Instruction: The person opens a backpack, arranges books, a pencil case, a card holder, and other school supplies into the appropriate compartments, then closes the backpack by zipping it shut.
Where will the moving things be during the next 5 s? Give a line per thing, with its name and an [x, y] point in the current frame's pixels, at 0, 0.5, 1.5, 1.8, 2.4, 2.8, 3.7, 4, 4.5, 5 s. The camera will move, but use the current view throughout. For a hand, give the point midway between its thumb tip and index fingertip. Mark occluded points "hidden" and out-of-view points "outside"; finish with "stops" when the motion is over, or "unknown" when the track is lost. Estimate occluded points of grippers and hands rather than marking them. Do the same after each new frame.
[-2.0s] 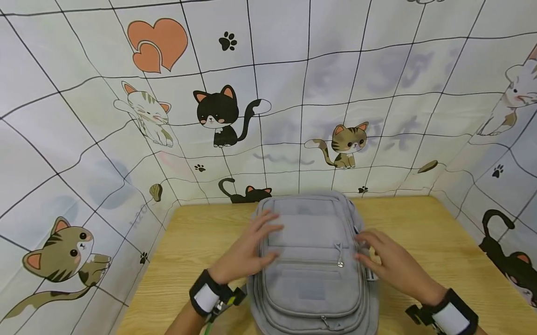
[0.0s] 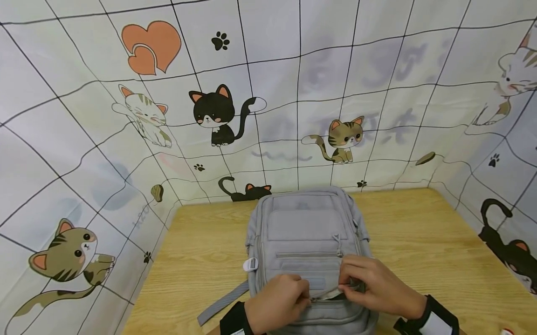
red and white marker pen: [507, 332] [507, 332] [507, 332] [507, 332] [507, 332] [507, 332] hidden hidden [435, 301] [389, 230]
left hand: [312, 304] [295, 305] [260, 280] [260, 267] [260, 248] [263, 245] [298, 242] [298, 243] [298, 245] [298, 238]
right hand: [345, 289] [346, 287] [352, 277] [354, 278] [358, 280] [360, 277] unknown

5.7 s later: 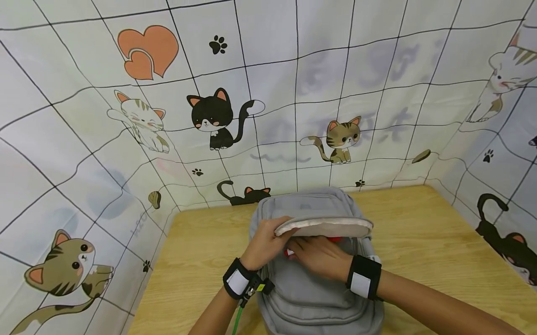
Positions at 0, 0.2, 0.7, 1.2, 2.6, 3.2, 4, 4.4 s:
red and white marker pen: [312, 245] [292, 249] hidden hidden hidden hidden hidden hidden
left hand: [304, 228] [305, 228] [306, 229] [305, 231] [300, 283] [270, 252] [271, 267] [272, 276]
right hand: [294, 252] [295, 246] [301, 233] [308, 231] [311, 232] [269, 240] [269, 249] [269, 249]

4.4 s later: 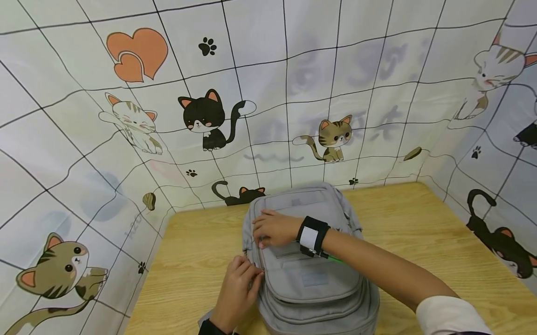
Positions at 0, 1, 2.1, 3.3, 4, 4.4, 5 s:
left hand: [266, 274] [284, 310] [290, 298] stops
right hand: [262, 247] [262, 247] [292, 307] [329, 307] [352, 301] [363, 294] [367, 270]

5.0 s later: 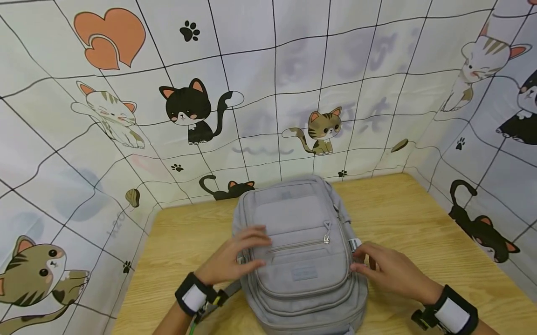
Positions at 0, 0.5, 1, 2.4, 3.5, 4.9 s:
left hand: [270, 252] [269, 199] [244, 229] [336, 218] [305, 203] [247, 272]
right hand: [356, 263] [355, 253] [338, 222] [337, 228] [340, 225] [313, 209]

